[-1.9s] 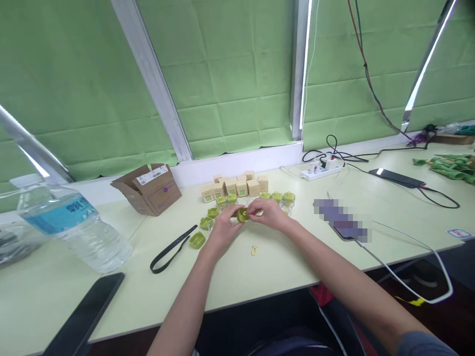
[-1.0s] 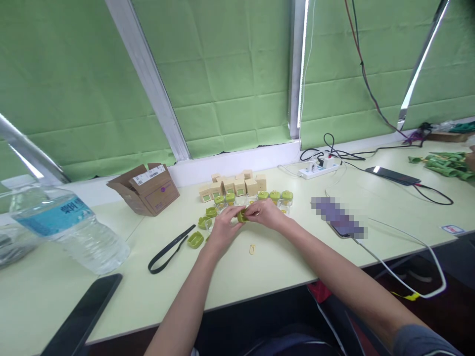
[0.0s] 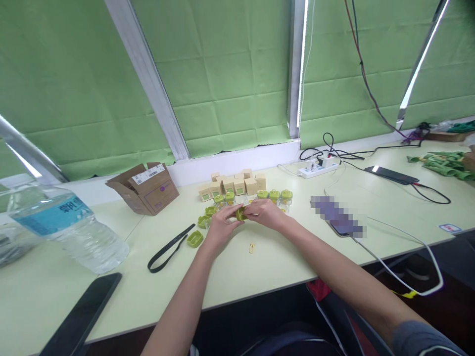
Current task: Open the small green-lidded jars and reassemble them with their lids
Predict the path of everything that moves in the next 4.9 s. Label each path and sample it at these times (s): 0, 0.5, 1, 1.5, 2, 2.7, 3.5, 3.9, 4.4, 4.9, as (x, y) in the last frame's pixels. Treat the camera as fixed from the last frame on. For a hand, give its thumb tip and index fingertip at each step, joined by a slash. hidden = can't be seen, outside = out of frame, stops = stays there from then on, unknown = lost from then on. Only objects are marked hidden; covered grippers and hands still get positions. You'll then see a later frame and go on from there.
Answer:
green jar lid: (240, 215) (241, 215) (239, 210) (243, 211) (248, 210) (243, 210) (234, 207) stops
left hand: (244, 222)/(244, 205) (244, 222)/(245, 206) (244, 219)/(243, 202) (241, 210)/(242, 206) (243, 214)/(242, 219) (247, 217)/(246, 203) (238, 211)/(236, 199) (240, 210)/(238, 199) stops
right hand: (245, 214)/(244, 220) (244, 215)/(243, 221) (245, 210)/(242, 210) (247, 206)/(246, 212) (251, 213)/(242, 212) (245, 210)/(242, 209) (244, 208)/(242, 200) (243, 210)/(242, 201) (244, 208)/(243, 200) (242, 212)/(241, 205)

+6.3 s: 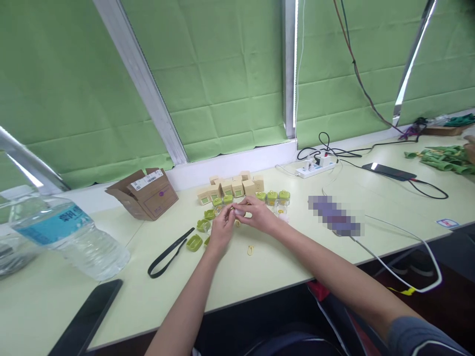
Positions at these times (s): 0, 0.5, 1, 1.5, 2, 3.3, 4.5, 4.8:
small clear jar: hidden hidden hidden hidden hidden (281, 206) (247, 211) (246, 211)
right hand: (236, 215)/(231, 208) (237, 215)/(233, 212) (236, 215)/(232, 209) (237, 215)/(234, 208) (239, 214)/(236, 209) (274, 196)/(286, 198) (241, 220)/(238, 206) (240, 219)/(237, 205)

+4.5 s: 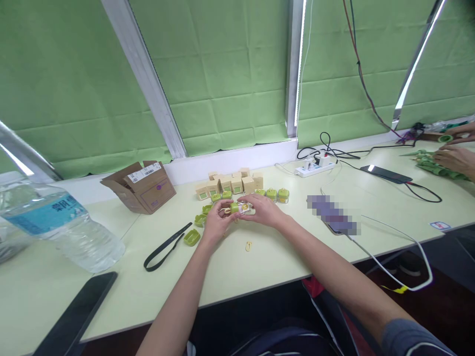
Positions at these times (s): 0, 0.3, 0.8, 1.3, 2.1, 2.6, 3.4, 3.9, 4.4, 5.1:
green jar lid: (235, 208) (233, 207) (241, 206) (270, 196) (278, 201) stops
green jar lid: hidden hidden (205, 235) (207, 235) (210, 236) (226, 230) (234, 210) (234, 211) (235, 211) (236, 207)
small clear jar: (246, 208) (245, 207) (248, 209) (270, 202) (277, 207) stops
small gold clip: (223, 235) (223, 235) (223, 235) (223, 235) (223, 231) (238, 213) (239, 209) hidden hidden hidden
left hand: (240, 213)/(233, 203) (238, 209)/(231, 202) (240, 211)/(240, 202) (219, 206)/(224, 203) (215, 242)/(215, 232) (230, 233)/(231, 225) (240, 217)/(238, 204) (242, 219)/(236, 203) (243, 220)/(238, 205) (235, 208)/(237, 209)
right hand: (240, 217)/(237, 202) (239, 216)/(236, 201) (238, 217)/(236, 202) (268, 203)/(272, 195) (225, 237)/(223, 233) (239, 216)/(240, 216) (240, 211)/(240, 212) (239, 212)/(237, 212) (237, 213)/(236, 214) (238, 210)/(236, 209)

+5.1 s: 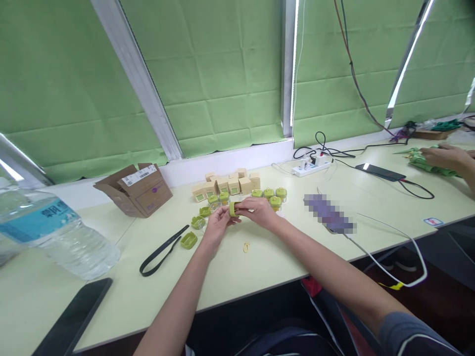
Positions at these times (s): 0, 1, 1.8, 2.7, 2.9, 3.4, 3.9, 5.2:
green jar lid: (233, 209) (239, 211) (214, 207) (222, 208) (226, 208) stops
left hand: (233, 209)/(234, 211) (232, 212)/(229, 217) (214, 201)/(213, 198) (223, 205)/(221, 201) (229, 209)/(226, 203) (230, 210)/(228, 204) (231, 210)/(229, 199) (230, 209)/(230, 204)
right hand: (235, 211)/(233, 211) (239, 208)/(240, 216) (240, 215)/(233, 206) (236, 207)/(233, 200) (237, 206)/(235, 200) (233, 212)/(234, 206) (234, 214)/(231, 205) (232, 217)/(228, 206)

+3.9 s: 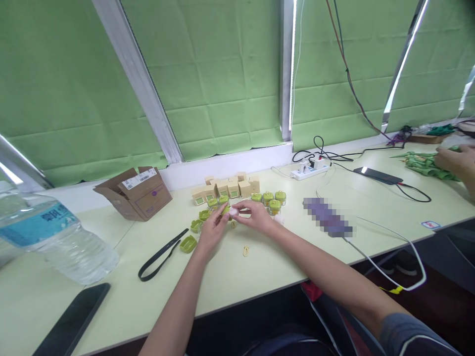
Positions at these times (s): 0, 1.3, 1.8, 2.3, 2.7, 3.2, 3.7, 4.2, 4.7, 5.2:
green jar lid: (226, 210) (226, 210) hidden hidden hidden (228, 212) (224, 213) (213, 210) (218, 212) (228, 211)
small pale pink ball: (233, 212) (233, 214) (232, 215) (232, 214) (232, 216) (235, 211) (231, 210) (220, 209) (225, 212) (234, 213)
small clear jar: hidden hidden hidden hidden hidden hidden hidden (234, 205) (234, 206) (241, 214)
left hand: (231, 214)/(229, 202) (230, 213)/(230, 207) (229, 213)/(229, 207) (228, 214)/(230, 208) (228, 214)/(228, 209) (235, 216)/(232, 206) (231, 215)/(227, 205) (219, 209)/(217, 203) (227, 212)/(222, 207) (232, 216)/(230, 205)
right hand: (234, 217)/(231, 209) (231, 221)/(228, 210) (231, 220)/(225, 208) (230, 219)/(226, 209) (230, 221)/(224, 212) (234, 214)/(230, 206) (239, 208)/(237, 207) (240, 216)/(233, 209) (231, 214)/(230, 203) (240, 225)/(234, 204)

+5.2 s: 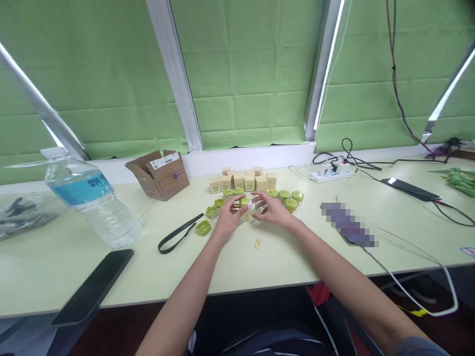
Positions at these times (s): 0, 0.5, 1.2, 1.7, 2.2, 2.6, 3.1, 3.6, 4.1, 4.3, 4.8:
green jar lid: (244, 202) (246, 204) (247, 206) (254, 207) (265, 206) (266, 207) hidden hidden hidden hidden hidden
green jar lid: (219, 203) (219, 203) (219, 203) (219, 203) (219, 203) (219, 203) (220, 203) (220, 203) (213, 196) (237, 192) (248, 203)
small clear jar: (256, 207) (256, 206) (256, 207) (258, 209) (265, 212) (266, 213) hidden hidden hidden hidden hidden
small gold clip: (246, 216) (246, 216) (246, 216) (246, 216) (246, 216) (246, 216) (246, 217) (246, 216) (248, 207) (249, 201) (252, 200)
left hand: (248, 207)/(246, 196) (250, 209)/(245, 197) (252, 211)/(250, 199) (249, 208)/(247, 192) (239, 208)/(246, 204) (241, 210)/(248, 210) (222, 204)/(226, 204) (217, 203)/(220, 202) (211, 194)/(211, 195) (232, 194)/(232, 190) (251, 212)/(250, 197)
right hand: (254, 217)/(250, 196) (254, 212)/(249, 201) (252, 211)/(247, 199) (250, 215)/(248, 199) (266, 213)/(266, 202) (262, 213)/(262, 202) (250, 216)/(247, 219) (247, 215)/(244, 216) (249, 207)/(245, 207) (252, 202)/(246, 201) (255, 201)/(251, 199)

